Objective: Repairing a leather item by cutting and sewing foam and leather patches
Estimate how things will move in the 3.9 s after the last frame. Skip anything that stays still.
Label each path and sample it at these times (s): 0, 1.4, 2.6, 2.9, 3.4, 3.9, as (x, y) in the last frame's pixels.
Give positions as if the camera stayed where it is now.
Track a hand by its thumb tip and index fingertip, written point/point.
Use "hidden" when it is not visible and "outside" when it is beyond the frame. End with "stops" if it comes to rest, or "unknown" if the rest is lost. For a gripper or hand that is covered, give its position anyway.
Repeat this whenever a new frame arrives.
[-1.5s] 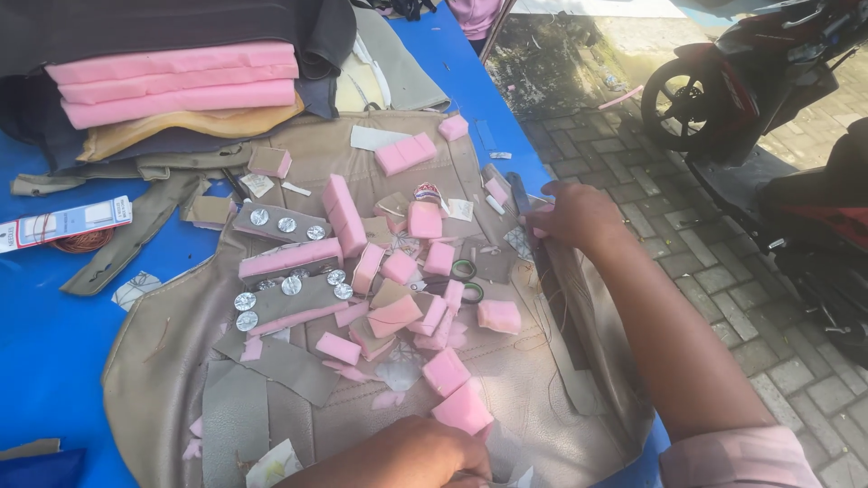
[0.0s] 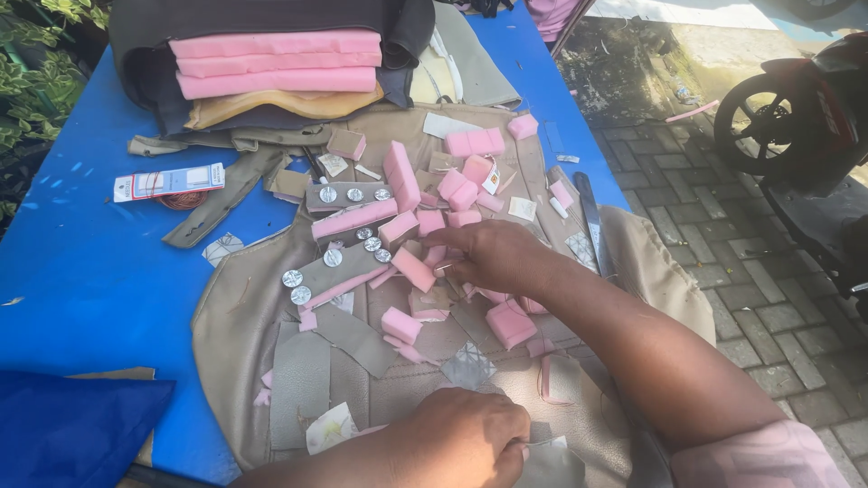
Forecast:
grey leather patch: (548, 464) (526, 441) (517, 396) (507, 402) (491, 404) (488, 411)
sewing needle with thread: hidden (451, 163) (540, 336) (521, 334) (523, 327) (512, 338)
left hand: (514, 451)/(506, 454) (509, 413)/(510, 408) (509, 375)/(505, 368) (496, 346)/(504, 347) (477, 342)/(484, 335) (485, 335)/(483, 339)
right hand: (457, 268)/(428, 244) (466, 169)/(460, 169) (554, 350)/(551, 351) (535, 340)/(532, 335) (539, 328)/(524, 333) (529, 349)/(522, 340)

